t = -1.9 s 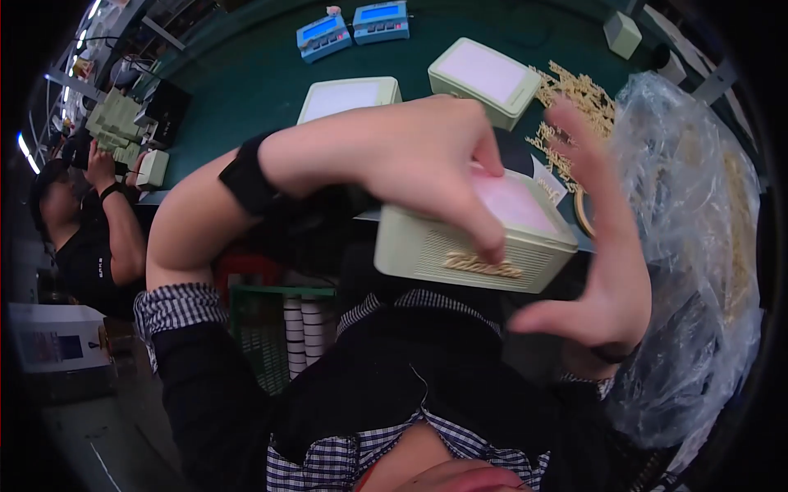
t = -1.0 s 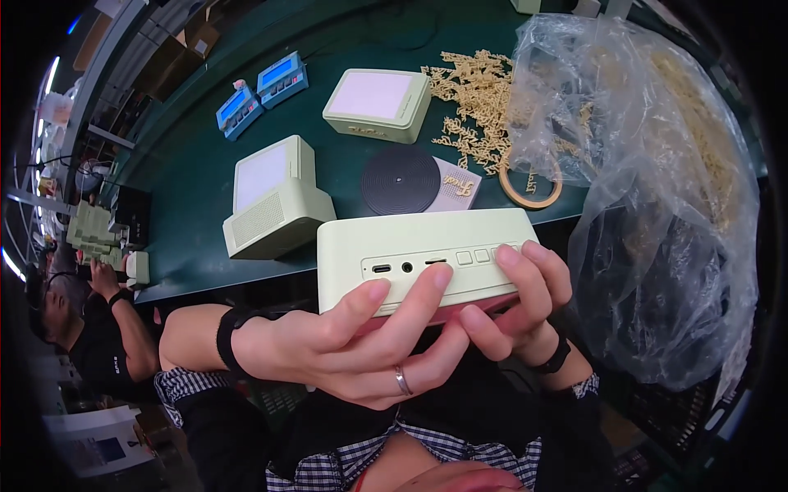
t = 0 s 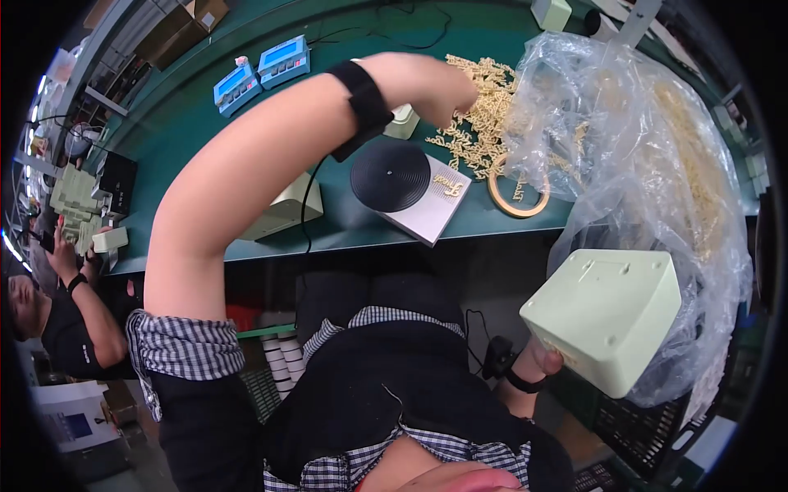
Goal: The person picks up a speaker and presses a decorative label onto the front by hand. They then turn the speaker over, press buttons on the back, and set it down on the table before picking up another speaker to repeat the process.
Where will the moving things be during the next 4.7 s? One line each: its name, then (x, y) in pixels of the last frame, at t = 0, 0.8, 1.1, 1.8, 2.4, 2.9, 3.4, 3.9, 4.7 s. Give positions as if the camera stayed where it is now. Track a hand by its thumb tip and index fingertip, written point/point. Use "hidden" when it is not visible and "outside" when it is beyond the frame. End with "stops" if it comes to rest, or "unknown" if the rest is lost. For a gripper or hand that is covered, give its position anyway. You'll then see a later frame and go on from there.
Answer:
pale green box speaker: (603, 316) (605, 304) (599, 288) (458, 229) (331, 227) (492, 225) (494, 226) (480, 216) (500, 229)
gold script label: hidden hidden (312, 42) (242, 184) (227, 183) (249, 198) (233, 182) (260, 192) (255, 189)
left hand: (441, 119)/(445, 109) (464, 115)/(478, 112) (290, 51)/(281, 46) (228, 199)/(229, 188) (207, 200)/(215, 185) (235, 202)/(241, 185) (228, 202)/(222, 192) (245, 209)/(240, 198) (234, 213)/(234, 201)
right hand: (541, 341)/(569, 301) (589, 367)/(610, 297) (605, 355)/(605, 261) (400, 255)/(425, 180) (339, 275)/(363, 181) (488, 188)/(464, 152) (484, 172)/(445, 158) (475, 176)/(446, 151) (483, 174)/(457, 159)

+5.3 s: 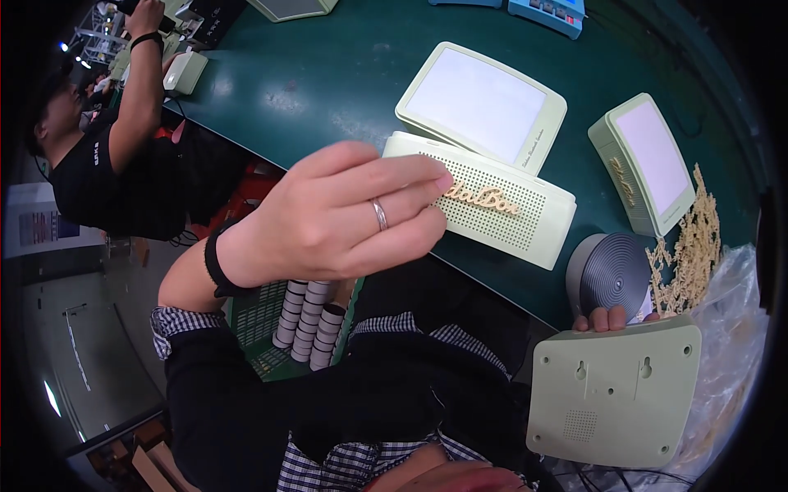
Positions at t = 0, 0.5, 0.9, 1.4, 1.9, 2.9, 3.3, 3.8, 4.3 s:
pale green box speaker: (613, 392) (612, 394) (610, 388) (607, 404) (604, 436) (636, 440) (659, 431) (754, 312) hidden
pale green box speaker: (483, 200) (483, 200) (483, 200) (483, 200) (467, 199) (464, 192) (473, 211) (315, 121) (320, 105)
gold script label: (480, 198) (471, 200) (470, 203) (472, 209) (469, 200) (464, 185) (454, 204) hidden hidden
left hand: (415, 213)/(424, 205) (368, 209)/(420, 184) (344, 185)/(416, 175) (391, 232)/(440, 223) (487, 211)/(485, 170) (468, 206)/(456, 153) (453, 245)/(491, 176) (284, 163)/(286, 132) (331, 135)/(338, 51)
right hand: (640, 351)/(659, 309) (647, 365)/(656, 311) (646, 357)/(653, 305) (655, 336)/(658, 289) (646, 387)/(657, 358) (658, 436)/(677, 368) (628, 489)/(692, 390) unknown

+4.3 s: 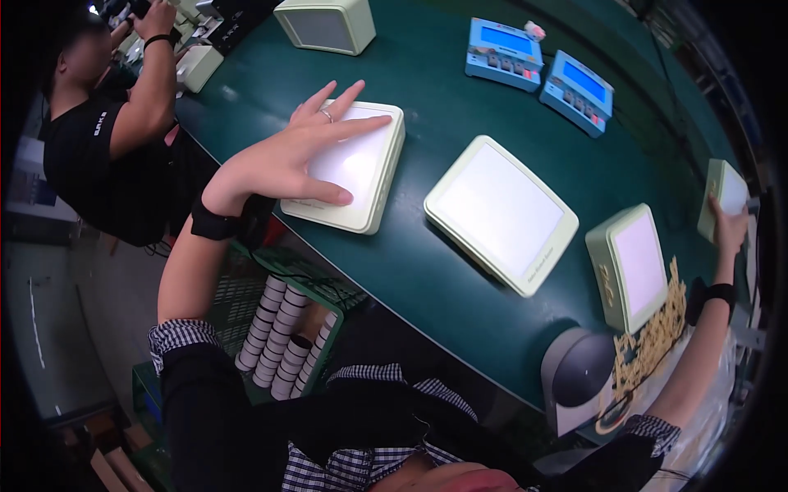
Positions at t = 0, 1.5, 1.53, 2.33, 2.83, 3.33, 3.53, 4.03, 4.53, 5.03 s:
pale green box speaker: (723, 199) (715, 220) (715, 220) (705, 198) (723, 229) (735, 314) stops
pale green box speaker: (347, 166) hidden hidden (359, 155) (366, 152) (365, 151) (364, 152) stops
right hand: (714, 195)/(737, 196) (694, 312)/(709, 271) (702, 292)/(716, 257) (698, 216)/(719, 208) (720, 246)/(731, 243) (542, 394)/(592, 349) (544, 388)/(598, 348) (550, 389)/(609, 349) (553, 383)/(618, 341) (555, 395)/(616, 349)

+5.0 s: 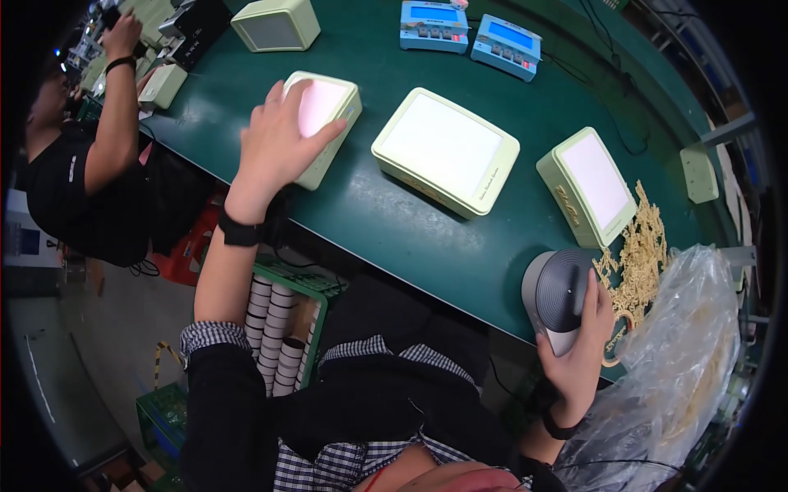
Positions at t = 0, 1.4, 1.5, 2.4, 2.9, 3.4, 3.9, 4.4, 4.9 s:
pale green box speaker: (314, 127) (452, 148) stops
pale green box speaker: (276, 25) (276, 25) (283, 24) (310, 112) (541, 275) (548, 282) stops
grey turntable-style speaker: (558, 298) (562, 297) (567, 303) (594, 339) (595, 428) (583, 430) (590, 428) (589, 426) (579, 363)
left hand: (340, 130)/(305, 85) (355, 37)/outside (323, 10)/outside (273, 173)/(251, 44) (505, 298)/(549, 277) (597, 315)/(600, 316) (592, 316)/(588, 314) (653, 314)/(662, 316) (500, 278)/(521, 283)
right hand: (548, 332)/(598, 269) (545, 334)/(585, 280) unknown

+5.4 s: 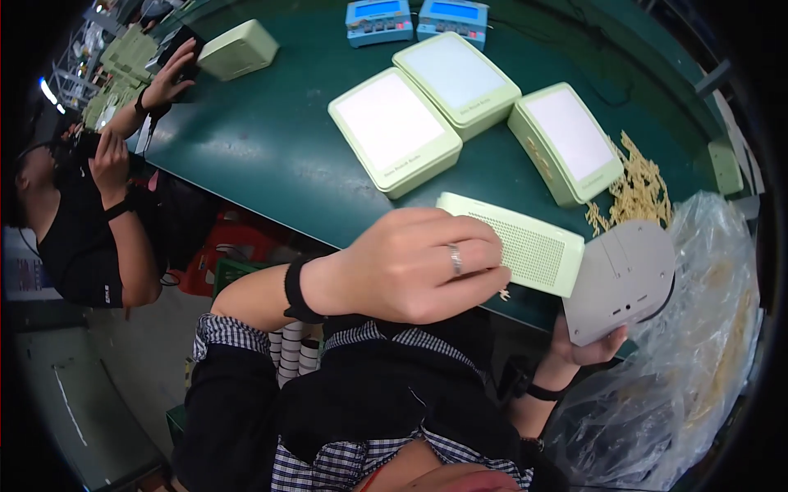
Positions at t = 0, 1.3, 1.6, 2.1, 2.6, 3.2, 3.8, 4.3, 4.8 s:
pale green box speaker: (394, 132) (394, 132) (394, 132) (394, 132) (394, 132) (393, 127) (327, 138) stops
pale green box speaker: (515, 245) (515, 245) (515, 245) (515, 245) (515, 245) (515, 245) (515, 245) (494, 246) (494, 243)
grey turntable-style speaker: (619, 280) (651, 84) (637, 74) stops
gold script label: (504, 293) (502, 252) (470, 256) (502, 264) (505, 252) (505, 258) (520, 247) (519, 256) (515, 253)
left hand: (480, 280)/(499, 273) (460, 257)/(474, 237) (457, 269)/(457, 246) (440, 278)/(425, 258) (395, 236)/(379, 224) (391, 184)/(414, 144) (311, 177)/(314, 128) (309, 182)/(316, 127) (316, 175)/(316, 122)
right hand: (624, 335)/(625, 283) (642, 42)/(647, 40) (505, 271)/(484, 200) (511, 295)/(505, 266) (514, 276)/(508, 248) (519, 287)/(509, 257) (519, 287)/(512, 250) (515, 290)/(522, 246) (516, 294)/(522, 246)

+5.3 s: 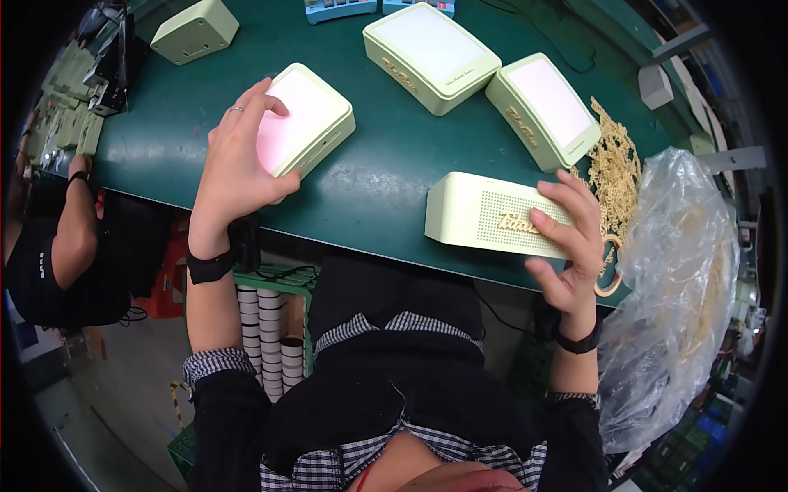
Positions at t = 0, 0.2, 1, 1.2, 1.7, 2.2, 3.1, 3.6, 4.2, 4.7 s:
pale green box speaker: (502, 215) (502, 214) (487, 220) (490, 212) (492, 212) (492, 211) (493, 221) (503, 219) stops
gold script label: (522, 224) (524, 223) (524, 218) (533, 221) (531, 219) (527, 217) (538, 229) (531, 232) (538, 226) (535, 220)
left hand: (286, 167)/(280, 110) (284, 169)/(284, 105) (285, 179)/(295, 108) (283, 176)/(294, 105) (280, 175)/(293, 105) (277, 179)/(291, 109) (277, 181)/(295, 108) (272, 184)/(289, 109) (280, 183)/(290, 103) (275, 182)/(276, 83)
right hand: (521, 264)/(532, 211) (519, 271)/(537, 215) (506, 274)/(526, 218) (491, 268)/(511, 214) (492, 258)/(516, 213) (498, 262)/(517, 202) (546, 224)/(518, 188) (548, 233)/(520, 194) (555, 241)/(534, 196) (546, 231)/(531, 194)

